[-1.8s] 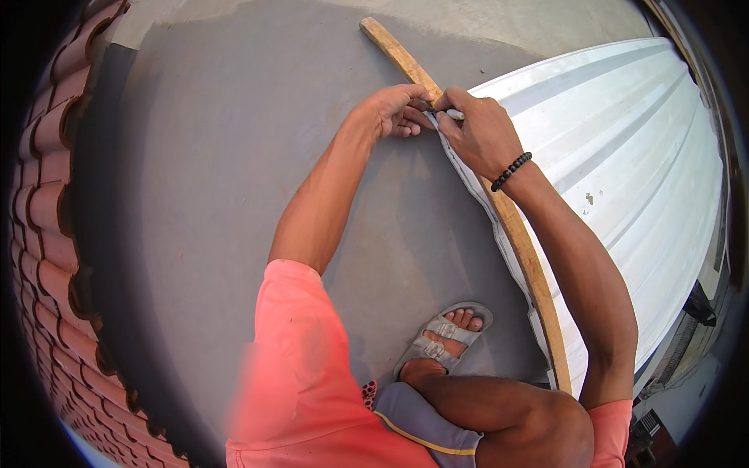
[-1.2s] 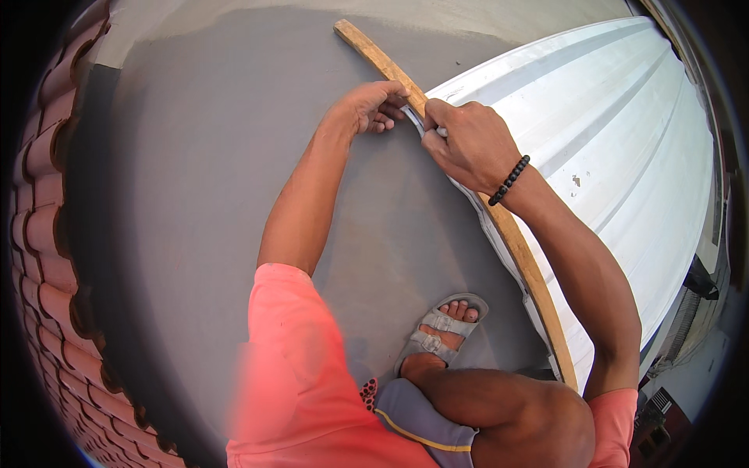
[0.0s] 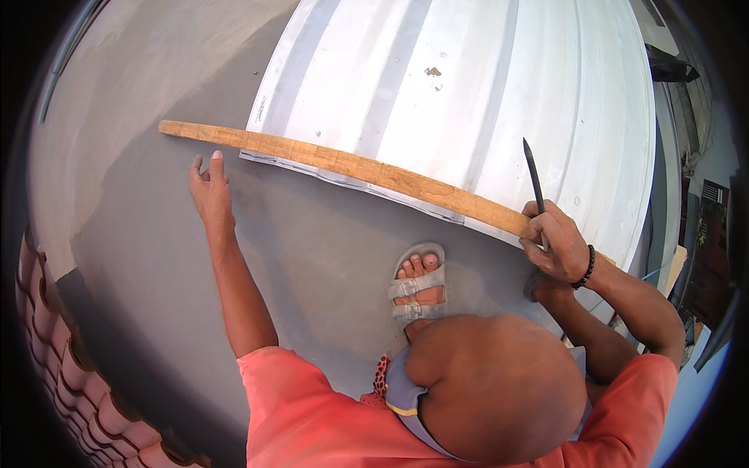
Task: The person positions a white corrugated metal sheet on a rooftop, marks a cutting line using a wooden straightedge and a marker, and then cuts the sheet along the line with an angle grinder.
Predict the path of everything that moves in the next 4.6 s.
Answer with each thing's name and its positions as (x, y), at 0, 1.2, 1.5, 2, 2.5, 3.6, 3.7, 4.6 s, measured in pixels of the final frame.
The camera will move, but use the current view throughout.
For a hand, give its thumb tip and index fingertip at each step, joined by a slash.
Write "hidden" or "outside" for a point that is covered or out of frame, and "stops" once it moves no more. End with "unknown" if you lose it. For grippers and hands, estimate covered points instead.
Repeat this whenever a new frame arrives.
wooden straightedge: (380, 174) (208, 228) (214, 229) (201, 227) stops
black marker: (535, 181) (469, 262) (471, 248) stops
blue and gray angle grinder: hidden hidden hidden hidden (621, 370) (538, 371) (539, 372) (623, 353)
left hand: (222, 150)/(204, 154) (179, 217)/(181, 198) (179, 222)/(188, 193) (204, 149)/(212, 124) (317, 74)/(326, 60) (612, 130)/(621, 121) (618, 147)/(624, 133) (639, 260)/(641, 262)
right hand: (531, 242)/(535, 235) (497, 288)/(478, 280) (506, 285)/(483, 269) (522, 288)/(518, 280) (661, 346)/(664, 340) (551, 367)/(545, 388) (553, 365)/(546, 387) (621, 369)/(623, 353)

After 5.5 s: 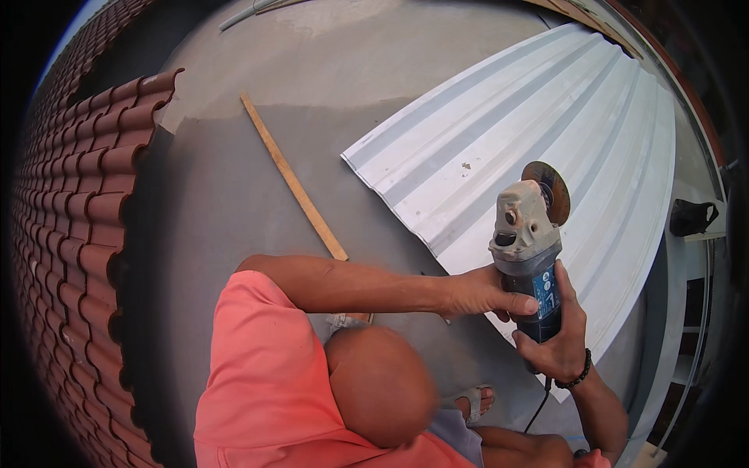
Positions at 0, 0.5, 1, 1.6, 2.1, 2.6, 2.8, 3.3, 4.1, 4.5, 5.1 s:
wooden straightedge: (290, 178) (290, 178) (293, 181) (320, 177) (323, 175) (338, 178) (350, 179) (332, 134) (332, 108) stops
blue and gray angle grinder: (532, 267) (420, 260) (405, 280) (422, 318) (416, 314) stops
white corrugated metal sheet: (550, 158) (550, 158) (550, 158) (550, 158) (550, 158) (540, 176) (538, 175) (534, 177) (527, 173) (516, 173) (516, 173)
left hand: (535, 310)/(542, 286) (355, 246)/(361, 243) (306, 186)/(285, 170) (337, 183)/(320, 166) (337, 177)/(308, 171) (356, 185)/(324, 175) (373, 187)/(343, 179) (331, 158)/(337, 139) (359, 140)/(363, 137) (353, 135)/(362, 131) (323, 214)/(324, 203)
right hand: (521, 333)/(560, 260) (420, 309)/(438, 257) (410, 319)/(424, 277) (427, 349)/(434, 314) (427, 334)/(434, 298) (444, 242)/(432, 217) (443, 245)/(429, 219) (444, 247)/(429, 223) (440, 249)/(429, 227) (458, 275)/(461, 253) (420, 351)/(434, 325)

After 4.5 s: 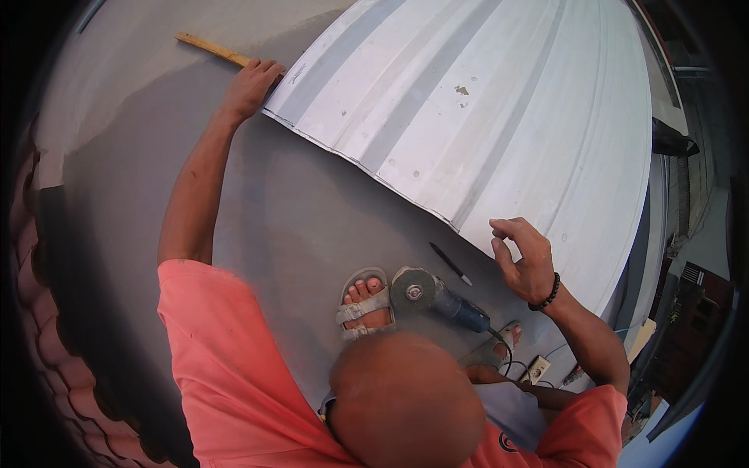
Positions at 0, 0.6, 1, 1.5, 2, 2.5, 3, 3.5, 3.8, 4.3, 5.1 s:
blue and gray angle grinder: (442, 301) (428, 292) (437, 275) (390, 210) (403, 176) (411, 174) (339, 167) (271, 143) (270, 144) (273, 148) (272, 150)
left hand: (270, 79)/(281, 69) (274, 215)/(269, 198) (390, 308)/(390, 287) (391, 240)/(391, 200) (356, 192)/(407, 186) (364, 182)/(432, 181) (314, 204)/(338, 186) (254, 163)/(271, 162) (257, 159)/(270, 161) (261, 164)/(270, 165) (261, 164)/(271, 167)
right hand: (490, 254)/(490, 227) (443, 319)/(449, 287) (458, 326)/(457, 280) (398, 278)/(408, 221) (433, 225)/(379, 216) (430, 226)/(390, 212) (331, 222)/(348, 183) (272, 182)/(301, 149) stops

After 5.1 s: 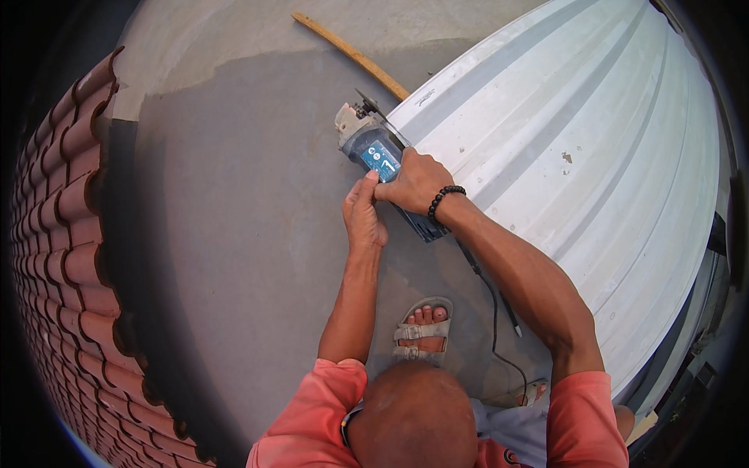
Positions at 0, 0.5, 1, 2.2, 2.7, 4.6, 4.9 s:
blue and gray angle grinder: (380, 159) (382, 159) (383, 159) (386, 162) (388, 164) (408, 185) (412, 189)
left hand: (373, 172)/(379, 177) (374, 172)/(380, 178) (374, 173)/(379, 177) (377, 174)/(384, 180) (379, 177)/(387, 184) (399, 198)/(405, 200) (402, 203)/(408, 205)
right hand: (382, 197)/(411, 174) (383, 197)/(411, 174) (384, 199)/(411, 175) (387, 198)/(412, 181) (392, 202)/(417, 183) (413, 225)/(436, 206) (415, 228)/(441, 210)

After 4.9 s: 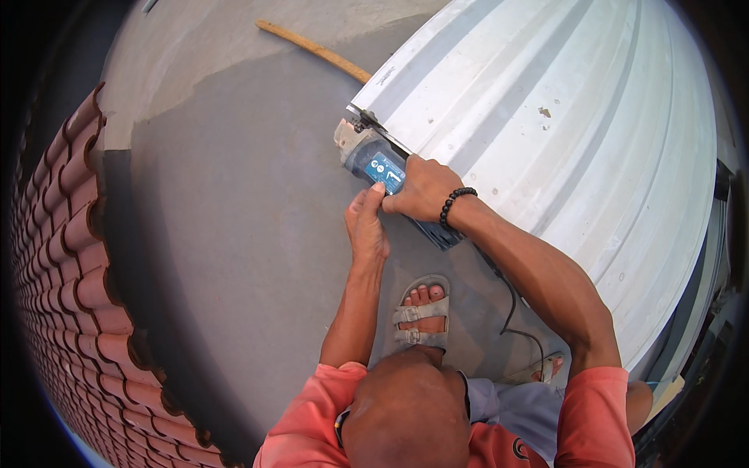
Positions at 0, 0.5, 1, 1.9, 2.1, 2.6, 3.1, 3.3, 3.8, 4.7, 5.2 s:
blue and gray angle grinder: (384, 170) (388, 175) (392, 177) (401, 185) (404, 187) (409, 192) (413, 195) (414, 196) (417, 199) (422, 205) (426, 208)
left hand: (376, 185)/(384, 187) (379, 190)/(387, 189) (383, 191)/(390, 192) (393, 199)/(400, 203) (396, 200)/(403, 206) (401, 206)/(407, 206) (406, 208)/(412, 210) (406, 210)/(412, 211) (408, 213)/(415, 214) (414, 218)/(420, 221) (418, 221)/(424, 223)
right hand: (391, 207)/(418, 187) (395, 211)/(418, 194) (399, 216)/(425, 195) (410, 223)/(432, 204) (412, 226)/(435, 207) (418, 230)/(441, 208) (421, 235)/(444, 210) (421, 237)/(446, 211) (423, 241)/(448, 214) (430, 245)/(455, 218) (435, 248)/(459, 222)

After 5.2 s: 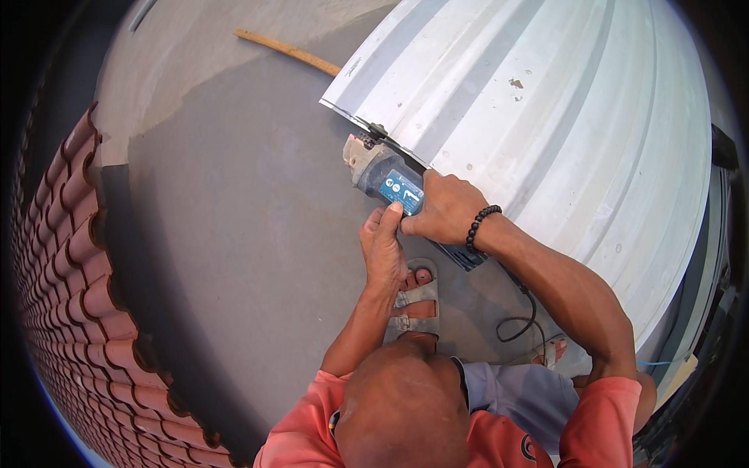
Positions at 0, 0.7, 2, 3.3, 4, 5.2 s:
blue and gray angle grinder: (400, 190) (407, 195) (417, 205) (431, 217) (439, 222) (445, 228)
left hand: (393, 203)/(401, 205) (401, 207)/(407, 207) (414, 220)/(416, 212) (428, 221)/(432, 214) (435, 228)/(434, 215) (442, 233)/(441, 221)
right hand: (410, 227)/(437, 201) (418, 231)/(444, 202) (434, 241)/(455, 214) unknown

